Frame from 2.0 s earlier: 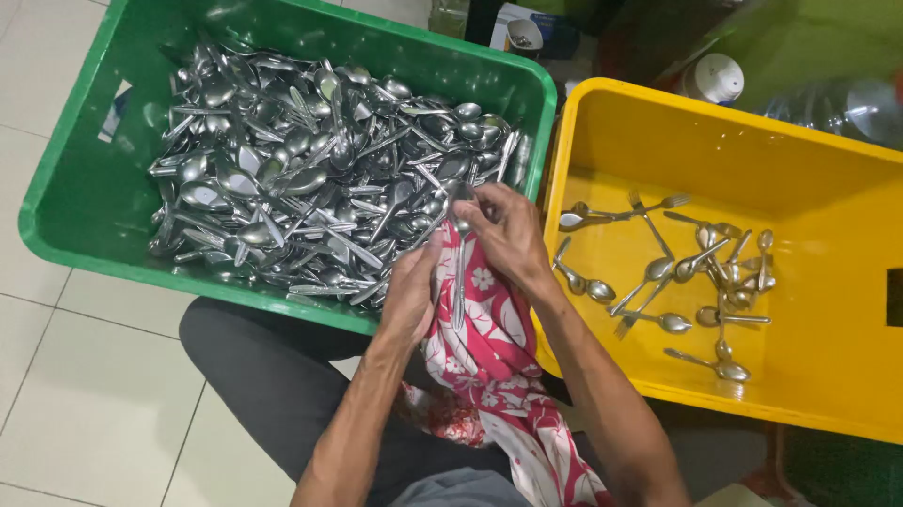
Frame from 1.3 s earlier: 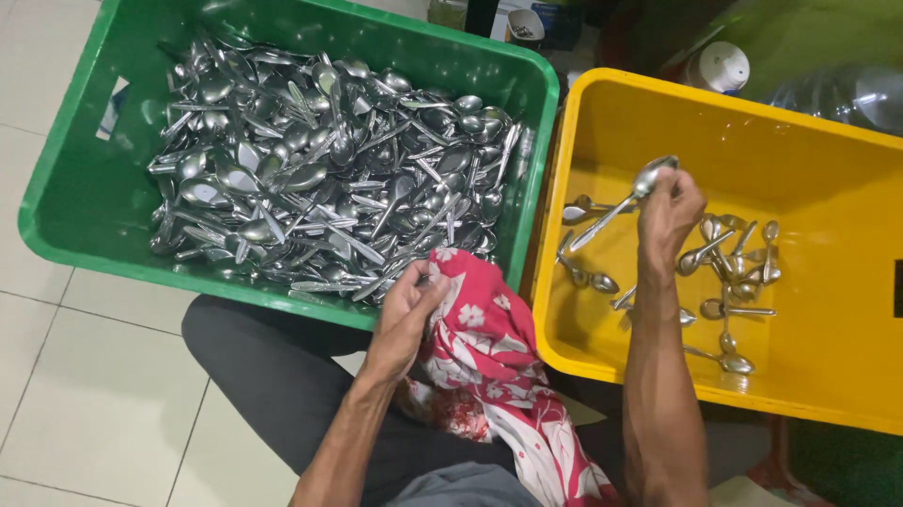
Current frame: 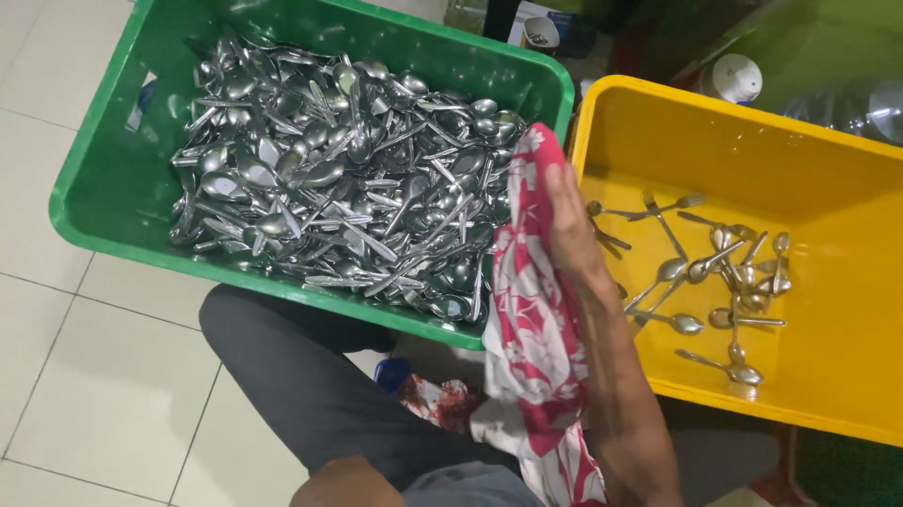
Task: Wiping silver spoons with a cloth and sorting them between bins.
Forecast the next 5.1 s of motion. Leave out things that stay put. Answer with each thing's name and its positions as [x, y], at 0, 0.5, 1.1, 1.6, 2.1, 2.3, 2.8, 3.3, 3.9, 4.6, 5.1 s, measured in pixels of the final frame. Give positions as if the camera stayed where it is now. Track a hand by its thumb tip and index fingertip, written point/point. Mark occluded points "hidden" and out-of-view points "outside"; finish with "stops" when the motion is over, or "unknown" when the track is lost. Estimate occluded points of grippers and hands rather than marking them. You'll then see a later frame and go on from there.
red and white floral cloth: [536, 317] [522, 315] [519, 329] [512, 348] [507, 351] [506, 353] [496, 343] [496, 342] [481, 342] [489, 345] [497, 346]
silver spoon: hidden hidden hidden [410, 207] [421, 214] [421, 215] [434, 219] [438, 211] [419, 209] [439, 186] [464, 180]
right hand: [554, 171]/[536, 161] [536, 181]/[510, 178] [526, 178]/[508, 192] [475, 185]/[473, 156] [452, 192]/[443, 170] [461, 200]/[457, 179] [462, 182]/[450, 175] [477, 173]/[476, 156] [465, 199]/[445, 196] [451, 207]/[451, 206] [465, 191]/[456, 201]

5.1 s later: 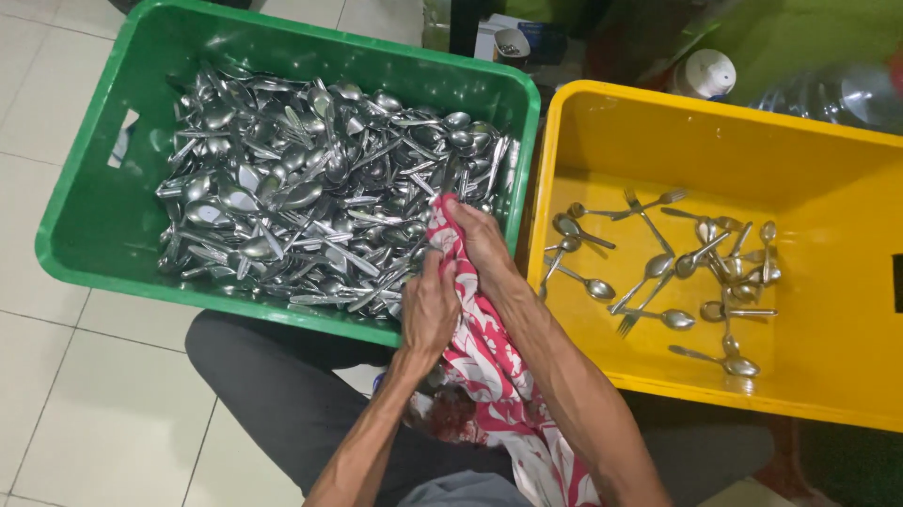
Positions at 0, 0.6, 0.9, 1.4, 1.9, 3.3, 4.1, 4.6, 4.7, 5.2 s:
red and white floral cloth: [488, 355] [474, 357] [474, 358] [477, 365] [478, 366] [472, 365] [477, 374] [478, 372] [473, 363] [469, 366]
silver spoon: [447, 197] [411, 211] [396, 223] [413, 225] [385, 219] [416, 277] [407, 247] [376, 242] [390, 246] [407, 265]
left hand: [457, 270]/[457, 269] [418, 239]/[413, 247] [400, 222]/[419, 200] [402, 198]/[419, 219] [359, 172]/[388, 198] [398, 203]/[432, 189] [392, 212]/[413, 194] [347, 210]/[370, 195] [364, 216]/[390, 203] [418, 222]/[450, 224]
right hand: [449, 208]/[442, 217] [417, 229]/[414, 239] [406, 249]/[405, 259] [416, 255]/[421, 273] [409, 264]/[426, 286] [420, 216]/[423, 216] [409, 253]/[412, 256] [418, 273]/[412, 272] [426, 241]/[423, 228] [421, 247]/[416, 227]

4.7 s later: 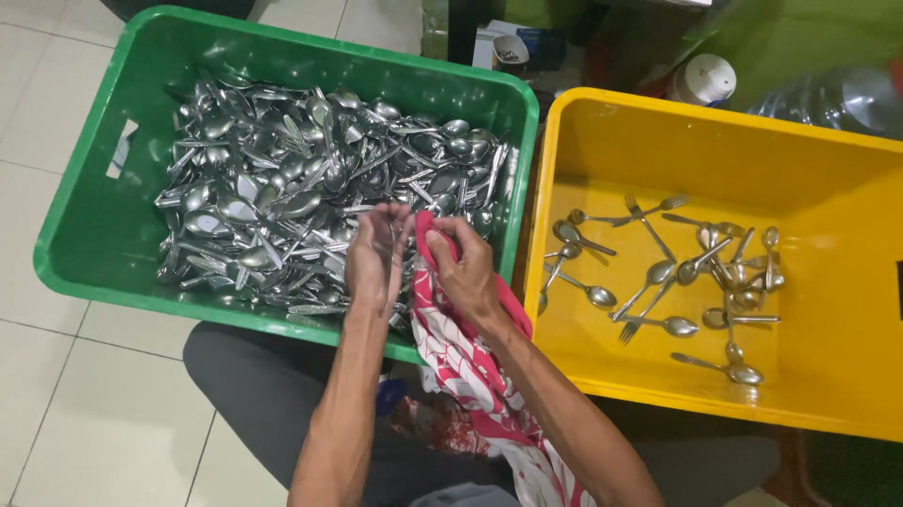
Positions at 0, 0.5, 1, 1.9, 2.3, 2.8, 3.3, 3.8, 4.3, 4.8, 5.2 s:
silver spoon: [385, 249] [402, 269] [415, 267] [406, 269] [400, 287] [404, 281] [402, 273] [401, 265] [373, 238] [377, 253] [412, 273]
left hand: [358, 219]/[384, 206] [413, 225]/[445, 227] [428, 241]/[445, 242] [393, 214]/[427, 187] [379, 233]/[422, 207] [359, 227]/[407, 198] [347, 205]/[374, 183] [371, 201]/[405, 197] [344, 177]/[377, 185] [345, 178]/[370, 195] [387, 211]/[415, 196]
right hand: [421, 244]/[417, 231] [416, 251]/[410, 230] [429, 231]/[425, 220] [424, 234]/[421, 215] [432, 234]/[429, 227] [395, 260]/[389, 242] [399, 276]/[392, 249] [415, 241]/[411, 239] [407, 279]/[396, 284] [396, 285]/[405, 309] [431, 240]/[414, 242]

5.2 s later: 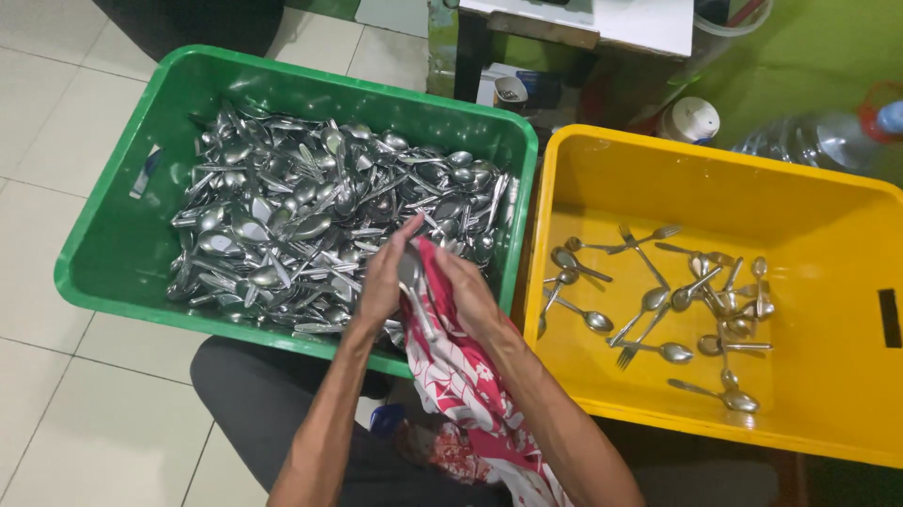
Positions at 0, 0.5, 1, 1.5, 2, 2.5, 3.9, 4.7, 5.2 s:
red and white floral cloth: [460, 380] [469, 397] [464, 388] [470, 397] [464, 388] [465, 394] [458, 388] [463, 387] [454, 379]
silver spoon: [416, 293] [429, 264] [409, 274] [427, 284] [418, 273] [402, 304] [629, 296] stops
left hand: [395, 233]/[421, 220] [439, 294]/[429, 293] [412, 292]/[416, 279] [417, 289]/[435, 302] [417, 284]/[417, 274] [386, 246]/[420, 246] [404, 190]/[389, 198] [380, 229]/[380, 230] [339, 219]/[389, 229]
right hand: [435, 262]/[420, 263] [428, 251]/[438, 276] [450, 258]/[440, 282] [423, 271]/[430, 234] [435, 254]/[429, 263] [418, 276]/[414, 264] [392, 312]/[397, 303] [402, 285]/[404, 287] [429, 254]/[426, 240]

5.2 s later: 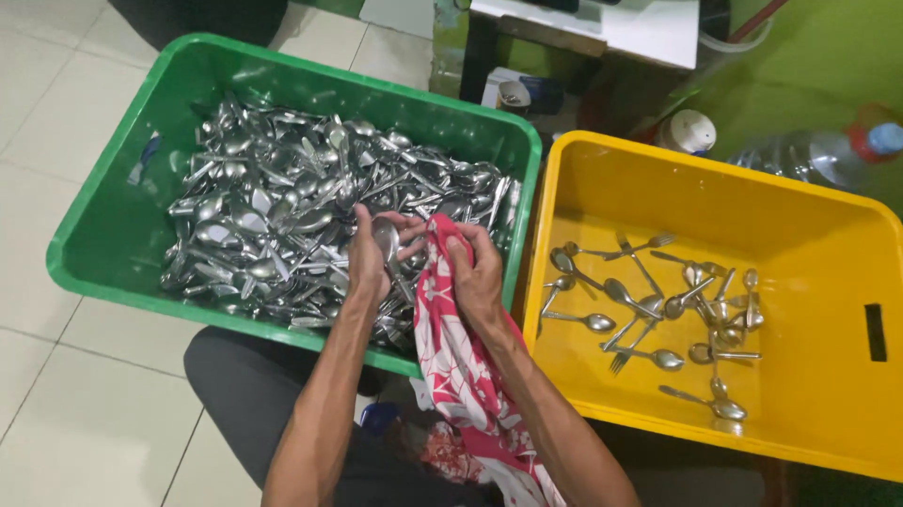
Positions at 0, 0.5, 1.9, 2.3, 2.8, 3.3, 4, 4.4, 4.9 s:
red and white floral cloth: [460, 373] [460, 390] [463, 397] [459, 388] [459, 388] [461, 368] [467, 394] stops
silver spoon: [394, 256] [406, 268] [404, 262] [418, 259] [420, 271] [465, 214] [409, 224] [406, 269] [424, 283]
left hand: [351, 208]/[400, 221] [395, 212]/[448, 225] [379, 211]/[409, 219] [407, 223]/[432, 240] [396, 218]/[422, 234] [409, 224]/[434, 199] [421, 221]/[447, 236] [397, 233]/[426, 253] [421, 269]/[427, 296]
right hand: [440, 248]/[438, 234] [410, 255]/[409, 254] [425, 301]/[421, 299] [421, 276]/[420, 289] [433, 267]/[427, 297] [449, 244]/[439, 244] [411, 278]/[411, 242] [426, 255]/[417, 234] [432, 249]/[423, 236]

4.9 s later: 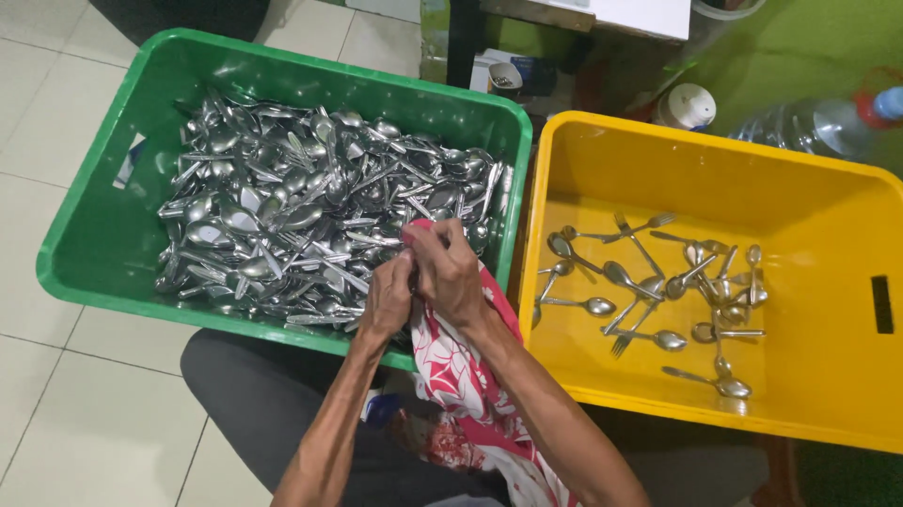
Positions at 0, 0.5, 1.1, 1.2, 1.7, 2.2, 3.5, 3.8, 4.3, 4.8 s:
red and white floral cloth: [460, 377] [459, 374] [464, 380] [461, 373] [459, 383] [459, 378] [463, 379] [461, 385] [474, 349] [515, 429]
silver spoon: [413, 275] [415, 255] [406, 237] [409, 259] [376, 249] [387, 234] [422, 257] [589, 266] [592, 282] [596, 306]
left hand: [410, 261]/[418, 288] [422, 268]/[405, 224] [368, 205]/[422, 201] [386, 212]/[435, 211] [360, 202]/[375, 196] [375, 222]/[361, 215] [414, 264]/[428, 230] [523, 277]/[527, 230] [419, 269]/[438, 268] [398, 348]/[420, 355]
right hand: [418, 240]/[409, 227] [426, 240]/[421, 229] [409, 254]/[401, 246] [411, 244]/[408, 239] [401, 293]/[403, 279] [408, 244]/[414, 213] [420, 263]/[419, 252] [421, 249]/[421, 249] [485, 288]/[485, 276] [542, 421]/[519, 419]

